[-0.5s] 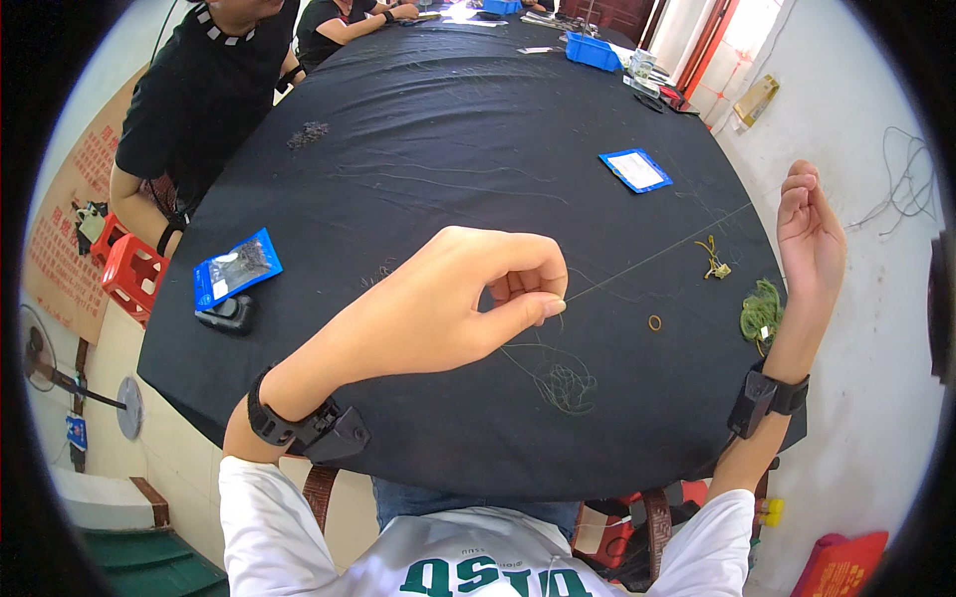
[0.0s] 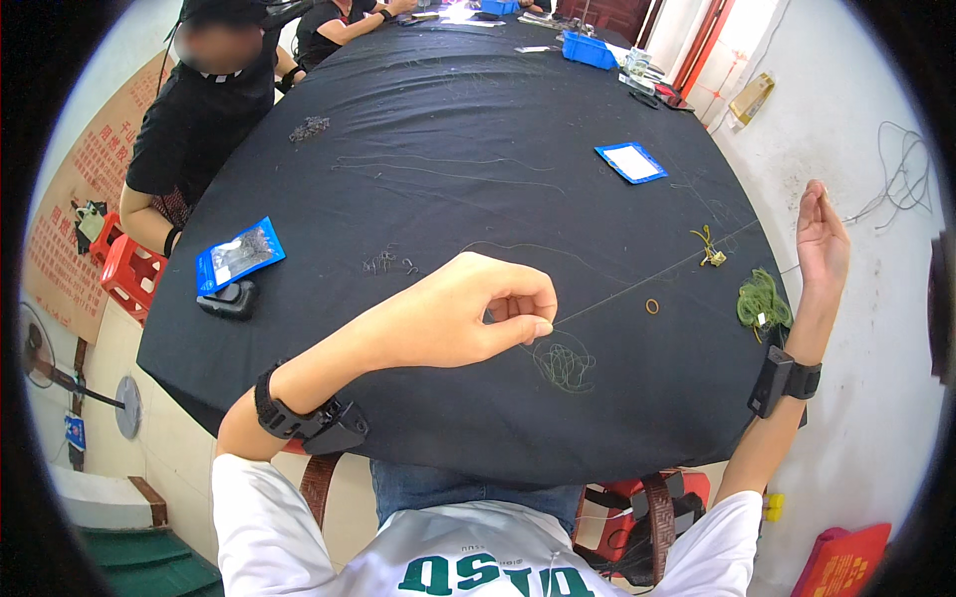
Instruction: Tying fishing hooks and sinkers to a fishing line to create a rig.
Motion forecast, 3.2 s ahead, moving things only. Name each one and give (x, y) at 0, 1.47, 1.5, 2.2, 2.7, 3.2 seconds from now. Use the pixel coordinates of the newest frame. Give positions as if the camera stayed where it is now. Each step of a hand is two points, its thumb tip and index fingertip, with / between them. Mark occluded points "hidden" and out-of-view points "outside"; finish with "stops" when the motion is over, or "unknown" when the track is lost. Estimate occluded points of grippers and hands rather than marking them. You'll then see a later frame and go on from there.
thin green fishing line: (559, 324) (545, 342) (546, 342) (544, 339) (545, 354) (545, 353)
left hand: (541, 333)/(536, 329) (524, 337)/(531, 331) (523, 336)/(530, 332) (518, 331)/(524, 328) (523, 343)/(533, 339) (525, 347)/(529, 341)
right hand: (823, 198)/(813, 180) (556, 345)/(543, 350) (555, 345)/(543, 349) (556, 347)/(546, 349) (550, 361)/(541, 364) (556, 351)/(545, 349)

